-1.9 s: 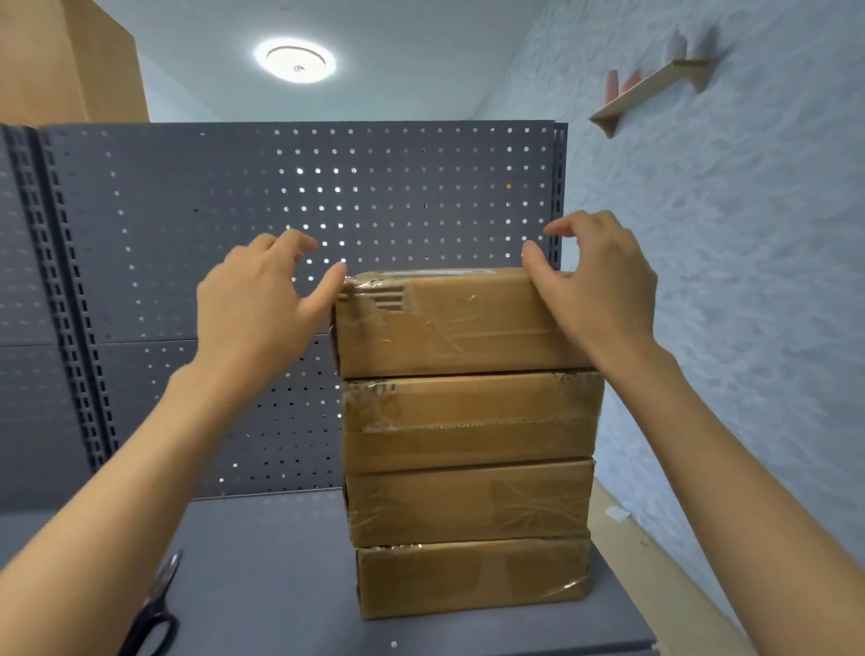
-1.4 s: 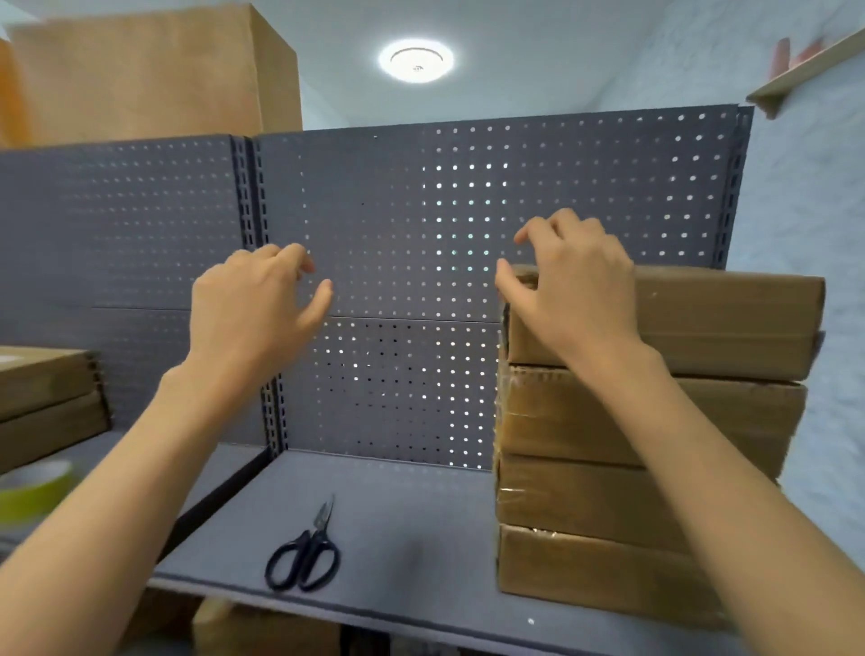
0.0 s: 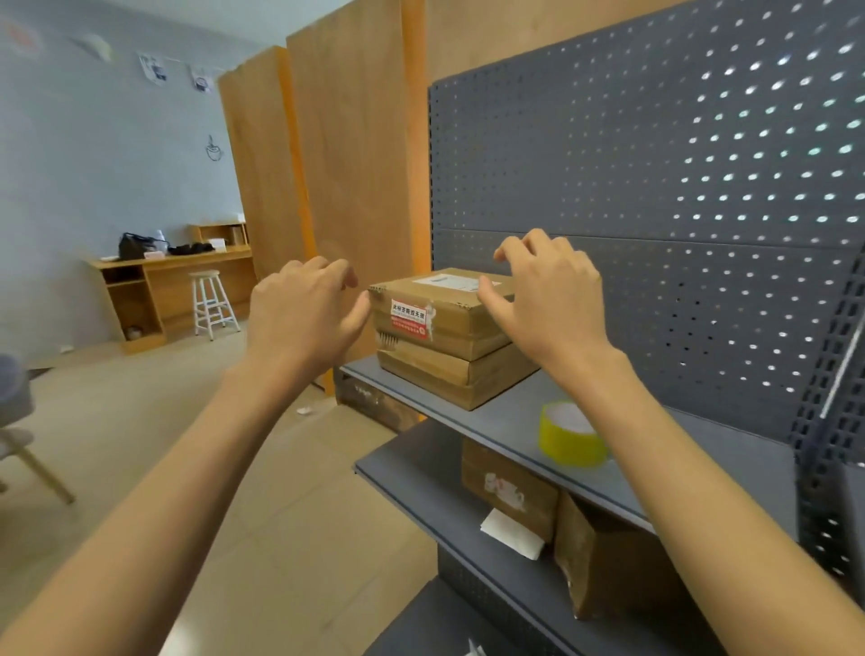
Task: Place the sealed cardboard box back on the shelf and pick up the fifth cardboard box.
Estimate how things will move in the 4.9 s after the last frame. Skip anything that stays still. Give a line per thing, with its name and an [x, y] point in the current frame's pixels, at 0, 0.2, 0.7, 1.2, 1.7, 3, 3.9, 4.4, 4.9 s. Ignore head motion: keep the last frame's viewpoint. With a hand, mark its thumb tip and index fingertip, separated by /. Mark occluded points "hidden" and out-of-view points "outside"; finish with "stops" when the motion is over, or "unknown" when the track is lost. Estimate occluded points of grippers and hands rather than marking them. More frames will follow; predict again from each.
cardboard box with red and white sticker: [446, 308] [446, 308] [446, 308] [446, 308] [472, 314] [602, 256] outside outside outside
left hand: [372, 280]/[351, 276] [364, 258]/[349, 254] [374, 260]/[366, 258] [385, 266]/[387, 262] [394, 279]/[406, 285] [495, 236]/[512, 244] [754, 292]/[739, 296] [804, 407]/[769, 399] [756, 448]/[735, 440]
right hand: [483, 268]/[503, 255] [448, 246]/[467, 236] [432, 258]/[450, 249] [445, 275]/[467, 264] [461, 296]/[476, 309] [683, 243]/[683, 253] outside outside outside

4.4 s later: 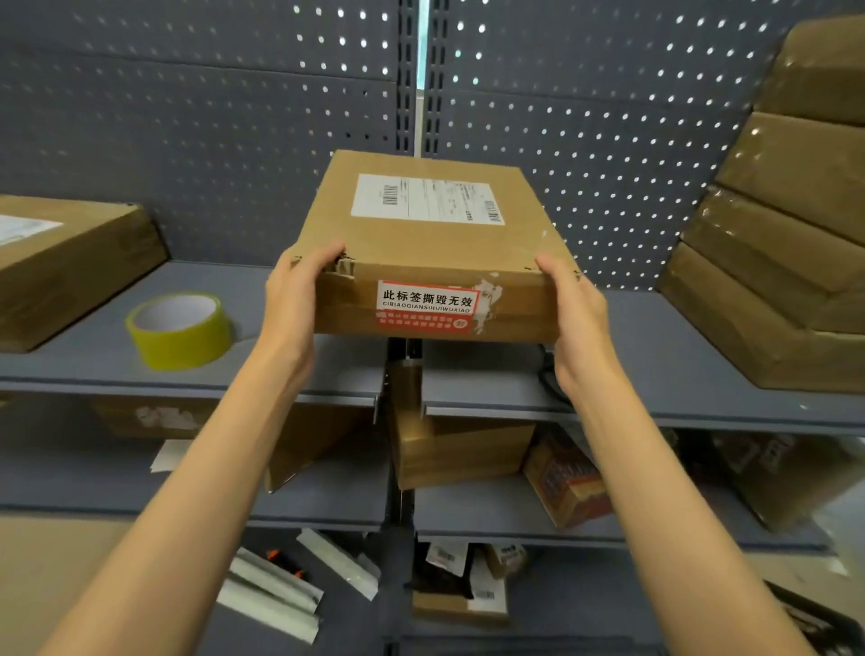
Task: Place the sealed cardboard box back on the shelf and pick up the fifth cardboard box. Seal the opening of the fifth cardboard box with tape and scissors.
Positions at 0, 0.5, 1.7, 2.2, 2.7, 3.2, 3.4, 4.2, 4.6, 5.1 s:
cardboard box with red and white sticker: [432, 243] [424, 294] [427, 288] [439, 292] stops
left hand: [339, 237]/[336, 238] [339, 288]/[334, 285] [333, 334]/[331, 269] [320, 317]/[332, 278] [312, 314]/[333, 287] [313, 315]/[332, 286] [314, 313]/[331, 285] [259, 300]/[272, 288] [212, 315]/[191, 317] [213, 335]/[195, 322]
right hand: [540, 250]/[534, 254] [513, 302]/[508, 301] [356, 327]/[377, 270] [337, 305]/[352, 284] [341, 303]/[347, 284] [339, 301]/[344, 287] [340, 301]/[342, 288] [356, 284]/[351, 276] [320, 283]/[335, 286] [262, 285]/[276, 287]

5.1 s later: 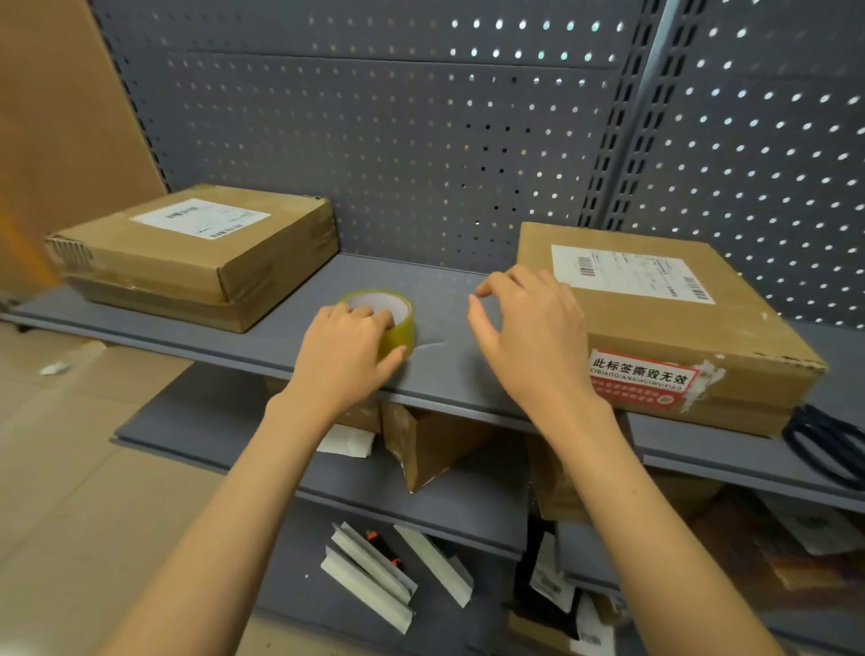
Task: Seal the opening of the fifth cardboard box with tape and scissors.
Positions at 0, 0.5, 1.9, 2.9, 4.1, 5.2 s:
yellow tape roll: [377, 322] [431, 290] [857, 457] [626, 485] [569, 448] [561, 423]
left hand: [407, 338]/[388, 322] [451, 294]/[424, 290] [667, 368]/[640, 356] [560, 394]/[578, 437] [552, 384]/[548, 404] [553, 362]/[549, 387]
right hand: [476, 295]/[485, 297] [527, 274]/[523, 281] [631, 274]/[641, 279] [563, 275]/[566, 285] [536, 259]/[545, 269] [529, 268]/[541, 264]

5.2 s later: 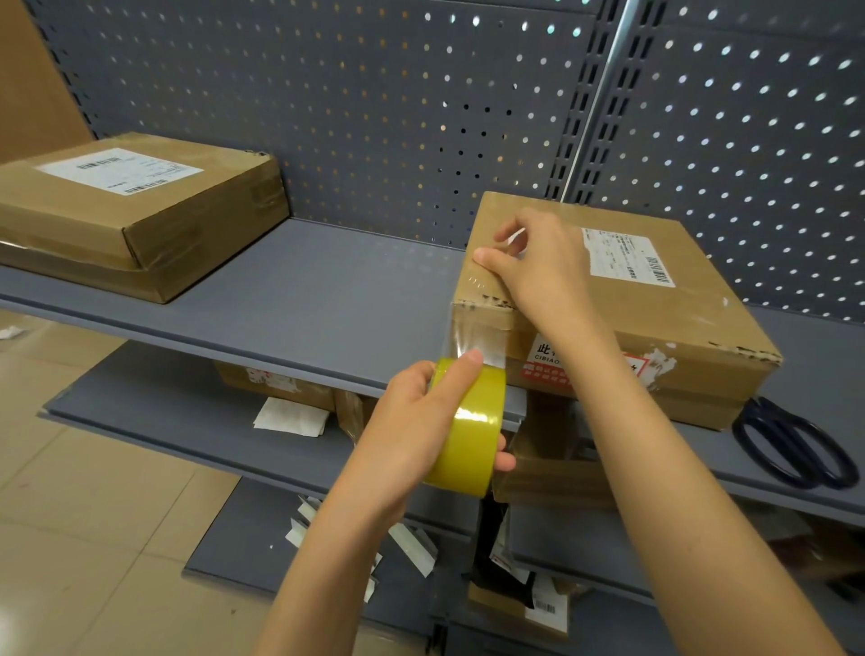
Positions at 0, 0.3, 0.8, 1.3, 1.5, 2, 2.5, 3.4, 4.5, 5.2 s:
yellow tape roll: [465, 426] [463, 426] [466, 437] [457, 471] [456, 471] [458, 475] [455, 481] [451, 478] stops
dark-handled scissors: [789, 440] [789, 440] [789, 440] [789, 440] [789, 440] [789, 440] [789, 440] [789, 440] [776, 419] [613, 418]
left hand: [488, 348]/[487, 374] [491, 347]/[490, 377] [491, 387]/[495, 409] [482, 413]/[485, 426] [479, 415]/[483, 429] [475, 412]/[478, 436] [472, 413]/[478, 459] [469, 411]/[474, 447] [469, 411]/[470, 440] [470, 409]/[469, 437]
right hand: [479, 241]/[494, 237] [521, 198]/[498, 223] [450, 285]/[464, 246] [452, 284]/[467, 244] [453, 282]/[466, 244] [452, 282]/[467, 250] [452, 282]/[466, 257] [496, 268]/[506, 232] [793, 424]/[823, 431] [602, 454]/[637, 413]

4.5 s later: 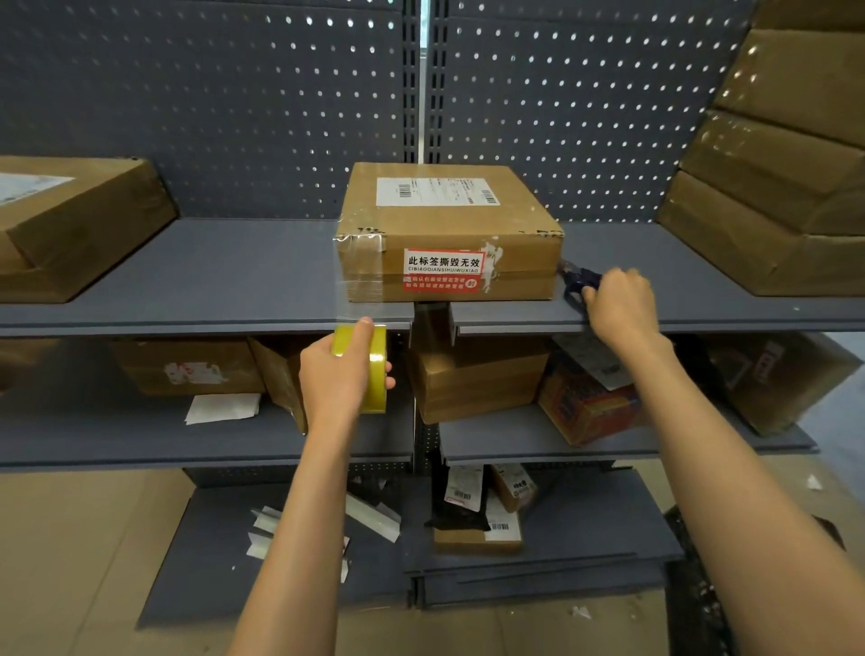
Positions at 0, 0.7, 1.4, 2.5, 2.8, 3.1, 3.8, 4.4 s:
yellow tape roll: [362, 368] [362, 368] [363, 369] [364, 368] [363, 368] [363, 373] [375, 392] [432, 382]
dark-handled scissors: [581, 281] [463, 288] [431, 314] [431, 304] [430, 303] [425, 312] [466, 256] [594, 282]
left hand: [366, 315]/[372, 337] [367, 315]/[372, 338] [366, 318]/[375, 341] [365, 317]/[343, 300] [364, 316]/[343, 300] [358, 325]/[347, 314] [366, 340]/[354, 329] [428, 329]/[418, 319]
right hand: [592, 282]/[612, 284] [463, 317]/[481, 286] [417, 336]/[449, 309] [426, 327]/[446, 309] [427, 323]/[447, 309] [423, 333]/[447, 319] [458, 281]/[482, 272] [602, 292]/[616, 290]

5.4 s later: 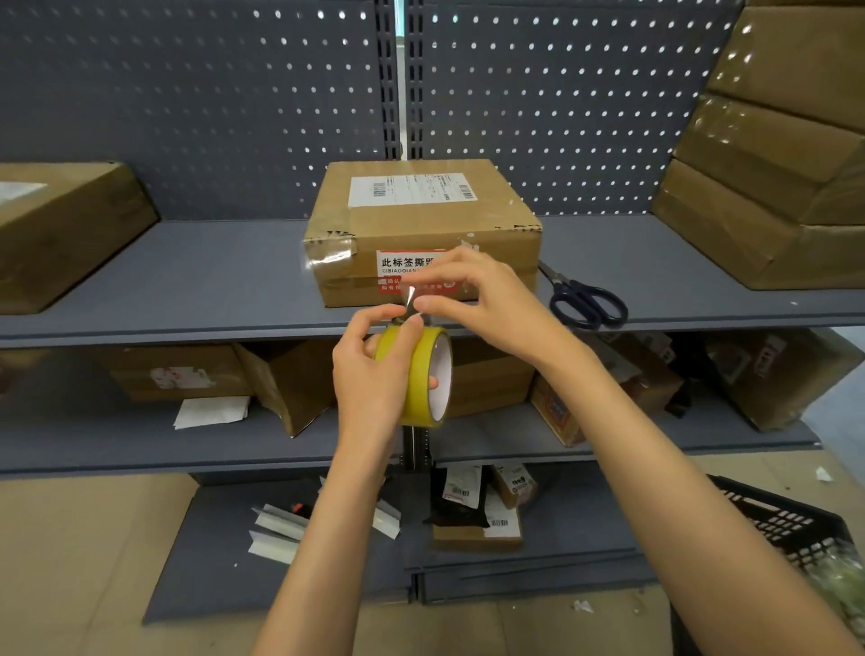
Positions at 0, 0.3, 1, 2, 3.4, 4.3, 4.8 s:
yellow tape roll: [419, 376] [400, 375] [346, 384] [340, 343] [352, 341] [349, 383] [352, 383]
left hand: [417, 315]/[408, 308] [400, 316]/[389, 308] [352, 331]/[361, 352] [342, 275]/[361, 291] [362, 292]/[370, 297] [364, 328]/[318, 316] [368, 328]/[330, 295]
right hand: [416, 299]/[404, 278] [391, 299]/[384, 298] [337, 262]/[337, 270] [302, 135]/[303, 148] [310, 216]/[330, 221] [312, 214]/[332, 224] [315, 215]/[337, 228]

